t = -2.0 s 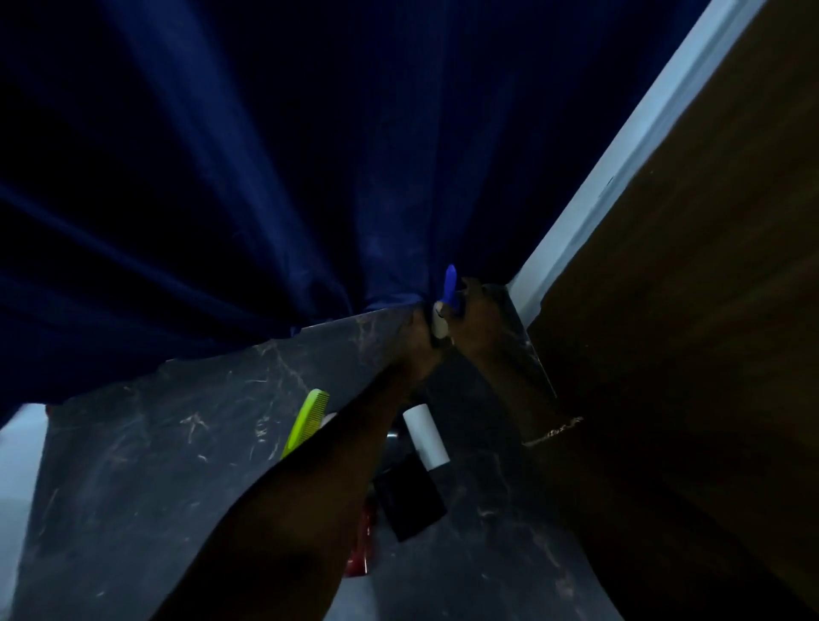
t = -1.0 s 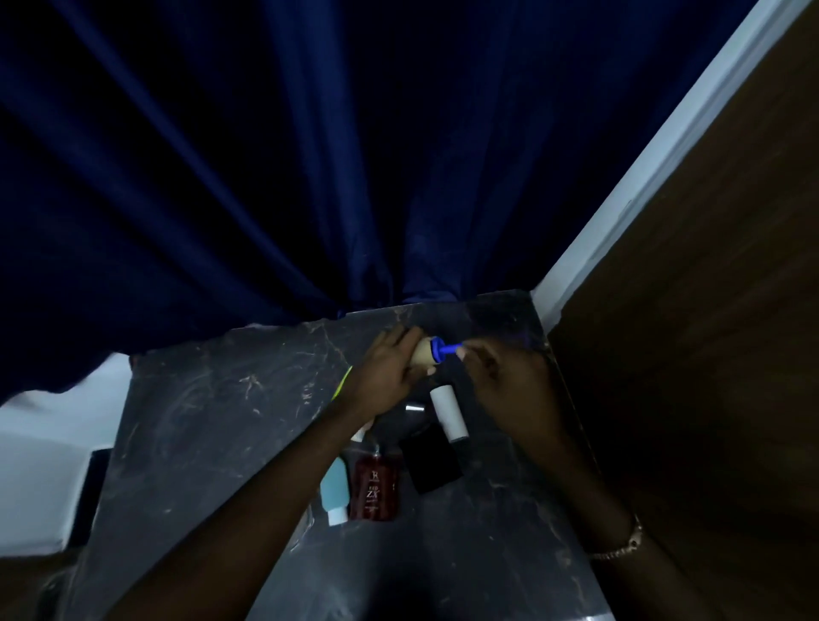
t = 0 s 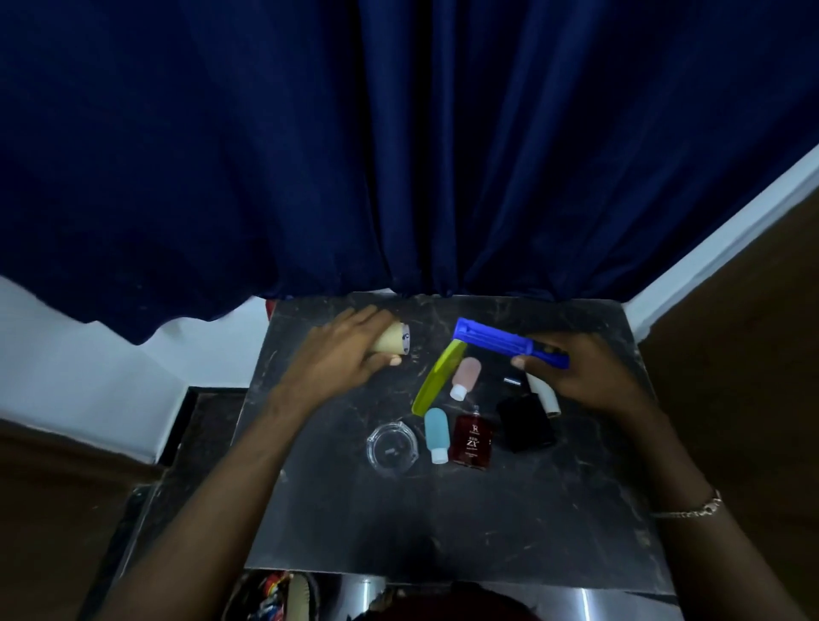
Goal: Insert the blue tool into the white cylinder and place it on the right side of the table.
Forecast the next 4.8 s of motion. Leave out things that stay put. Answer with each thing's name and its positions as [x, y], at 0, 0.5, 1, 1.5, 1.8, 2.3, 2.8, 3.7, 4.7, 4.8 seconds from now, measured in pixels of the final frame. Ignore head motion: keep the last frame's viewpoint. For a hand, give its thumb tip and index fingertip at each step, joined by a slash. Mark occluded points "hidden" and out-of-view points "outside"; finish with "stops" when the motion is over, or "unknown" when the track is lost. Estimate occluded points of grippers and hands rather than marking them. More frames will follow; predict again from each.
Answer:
blue lint roller handle: [512, 343] [378, 388] [234, 505] outside [212, 620] [219, 609] outside [335, 474] [613, 416] [616, 417]
beige cardboard tube: [390, 338] [285, 404] [120, 567] outside outside outside outside hidden hidden hidden
left hand: [399, 357]/[391, 327] [287, 430]/[284, 388] [126, 599]/[111, 551] outside outside outside outside [289, 496]/[258, 443] [534, 374]/[556, 358] [538, 376]/[557, 365]
right hand: [516, 354]/[510, 333] [381, 402]/[393, 410] [226, 499]/[233, 514] outside [199, 617]/outside [205, 607]/[218, 612] outside [331, 472]/[335, 485] [613, 411]/[603, 424] [615, 415]/[608, 430]

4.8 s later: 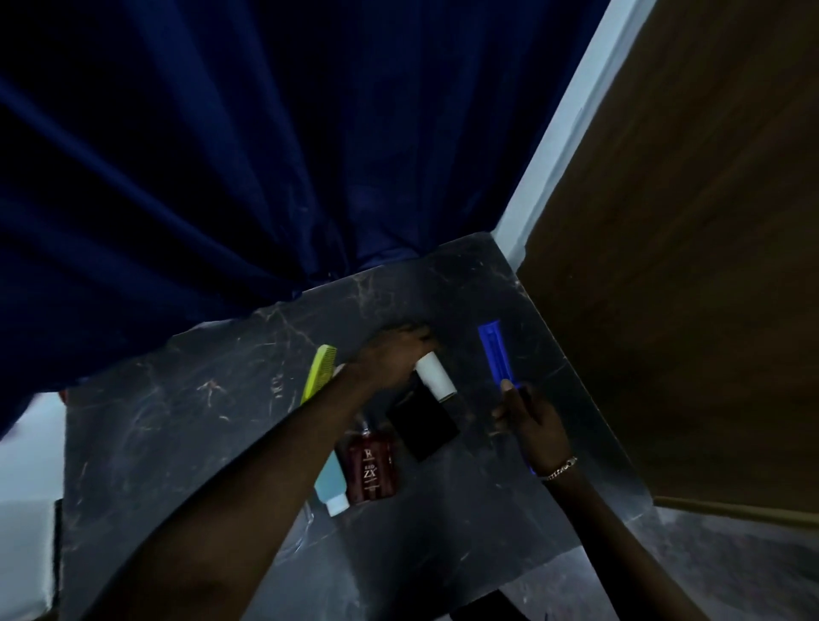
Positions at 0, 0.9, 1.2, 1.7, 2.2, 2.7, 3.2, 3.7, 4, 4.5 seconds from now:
blue lint roller handle: [505, 387] [512, 386] [510, 395] [472, 438] [432, 459] [365, 498] [370, 523] [459, 356] [486, 307] [466, 304]
white lint roll cylinder: [435, 376] [442, 366] [430, 356] [375, 405] [345, 444] [318, 494] [318, 517] [431, 323] [471, 280] [450, 281]
left hand: [415, 367]/[433, 342] [423, 363]/[440, 343] [411, 372]/[427, 337] [361, 429]/[368, 382] [323, 464]/[337, 415] [291, 516]/[309, 464] [291, 533]/[309, 473] [382, 418]/[340, 345] [407, 390]/[357, 333] [408, 382]/[357, 331]
right hand: [504, 386]/[502, 402] [512, 389]/[510, 400] [508, 397]/[511, 420] [469, 451]/[482, 451] [434, 484]/[446, 452] [348, 539]/[373, 496] [382, 544]/[385, 530] [466, 370]/[466, 386] [491, 312]/[496, 323] [470, 314]/[478, 305]

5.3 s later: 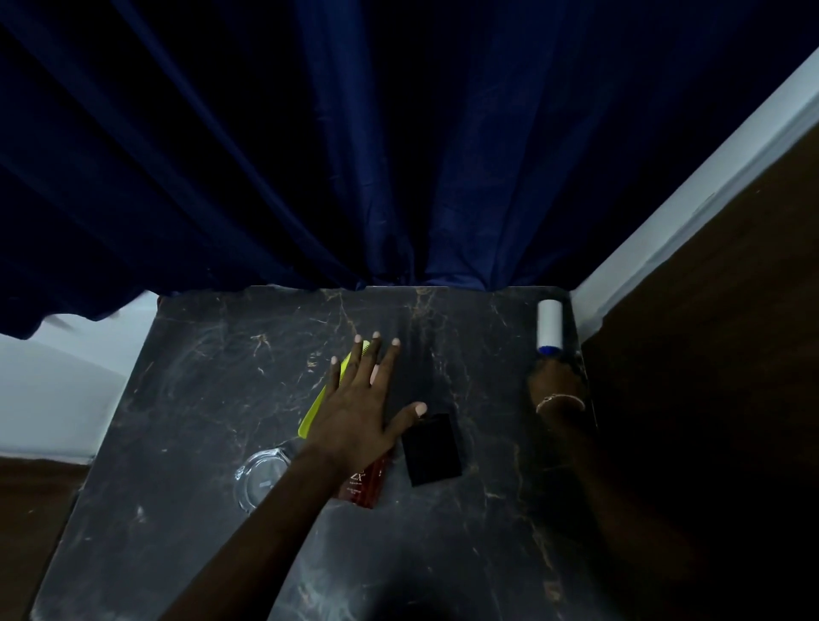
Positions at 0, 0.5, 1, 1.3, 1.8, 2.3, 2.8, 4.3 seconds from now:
blue lint roller handle: [549, 351] [502, 349] [454, 368] [500, 342] [538, 345] [431, 367] [510, 338] [494, 287]
white lint roll cylinder: [549, 324] [494, 323] [433, 348] [493, 317] [544, 319] [409, 348] [510, 313] [485, 307]
left hand: [420, 403]/[391, 338] [411, 404]/[380, 343] [418, 415]/[388, 353] [422, 412]/[394, 347] [409, 411]/[379, 350] [390, 414]/[360, 356] [396, 413]/[366, 356] [494, 324]/[480, 296]
right hand: [540, 369]/[554, 367] [501, 363]/[510, 361] [458, 380]/[465, 368] [501, 358]/[507, 356] [527, 357]/[539, 362] [435, 372]/[442, 366] [503, 352]/[512, 355] [489, 268]/[502, 268]

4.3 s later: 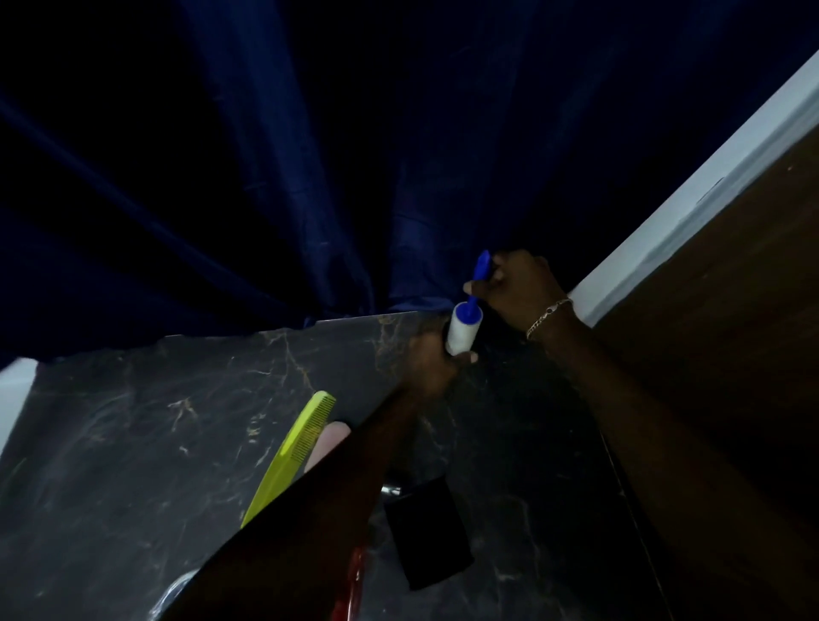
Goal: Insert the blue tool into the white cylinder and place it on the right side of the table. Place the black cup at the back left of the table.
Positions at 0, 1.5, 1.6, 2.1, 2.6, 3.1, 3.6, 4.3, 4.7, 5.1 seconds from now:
black mesh cup: [429, 534] [429, 534] [429, 534] [429, 534] [417, 540] [409, 536] [245, 514] [1, 425] [18, 394] [32, 386]
left hand: [479, 354]/[456, 320] [468, 351]/[424, 297] [464, 356]/[418, 298] [430, 487]/[375, 400] [413, 544]/[382, 513] [407, 556]/[385, 519] [241, 547]/[215, 510] outside [10, 430]/outside [31, 419]/[2, 376]
right hand: [467, 289]/[485, 287] [470, 303]/[493, 252] [472, 306]/[508, 246] [461, 476]/[497, 402] [425, 548]/[447, 506] [423, 551]/[428, 522] [257, 539]/[278, 480] [25, 466]/[39, 409] [33, 419]/[67, 371] [40, 415]/[60, 367]

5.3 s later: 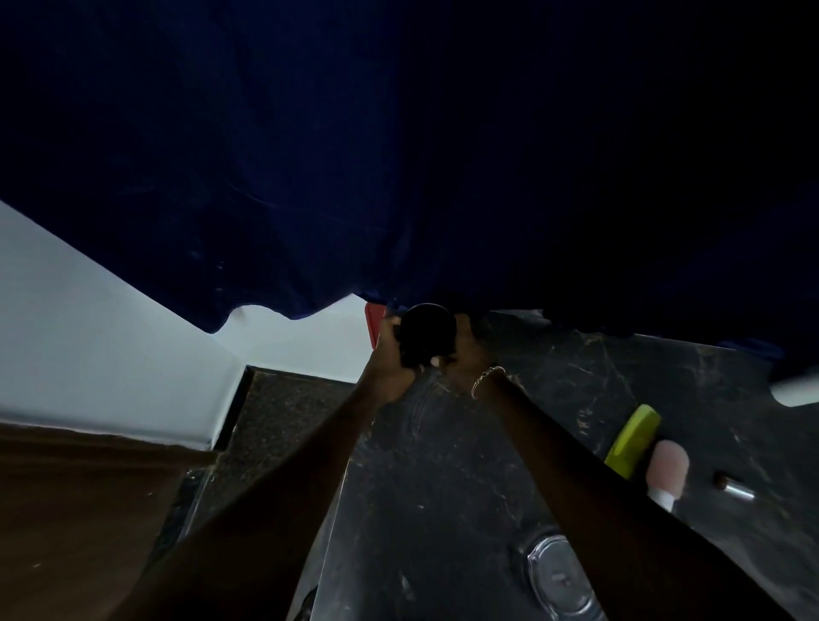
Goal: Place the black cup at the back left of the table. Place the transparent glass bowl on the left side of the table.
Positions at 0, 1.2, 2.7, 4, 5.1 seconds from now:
transparent glass bowl: [564, 577] [564, 577] [447, 462] [410, 415] [416, 420]
left hand: [423, 366]/[402, 320] [542, 552]/[515, 490] [424, 462]/[413, 447] [397, 416]/[385, 433] [658, 583]/[622, 525]
right hand: [435, 362]/[447, 324] [588, 555]/[594, 516] [478, 465]/[473, 441] [428, 407]/[441, 405] [693, 584]/[702, 554]

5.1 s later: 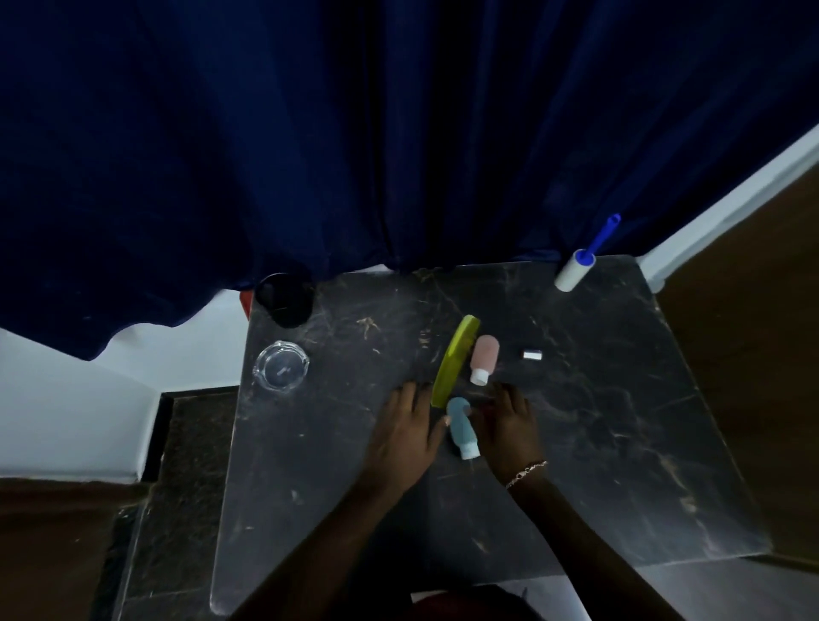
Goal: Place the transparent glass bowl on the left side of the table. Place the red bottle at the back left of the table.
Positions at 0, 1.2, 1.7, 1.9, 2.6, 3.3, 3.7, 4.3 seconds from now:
red perfume bottle: [486, 412] [519, 422] [489, 399] [482, 405] [524, 433] [507, 435] [455, 405] [374, 322]
silver perfume cap: [532, 355] [532, 355] [527, 357] [522, 358] [514, 358] [496, 368] [447, 347] [376, 300]
left hand: [446, 416]/[428, 390] [528, 415]/[512, 403] [502, 388]/[489, 375] [492, 393]/[482, 379] [549, 422]/[526, 405] [527, 414]/[510, 401] [459, 384]/[454, 376] [363, 324]/[358, 321]
right hand: [473, 411]/[487, 395] [526, 438]/[527, 416] [538, 365]/[529, 353] [535, 360]/[525, 344] [533, 372]/[528, 351] [510, 386]/[506, 360] [463, 376]/[456, 337] [378, 334]/[379, 314]

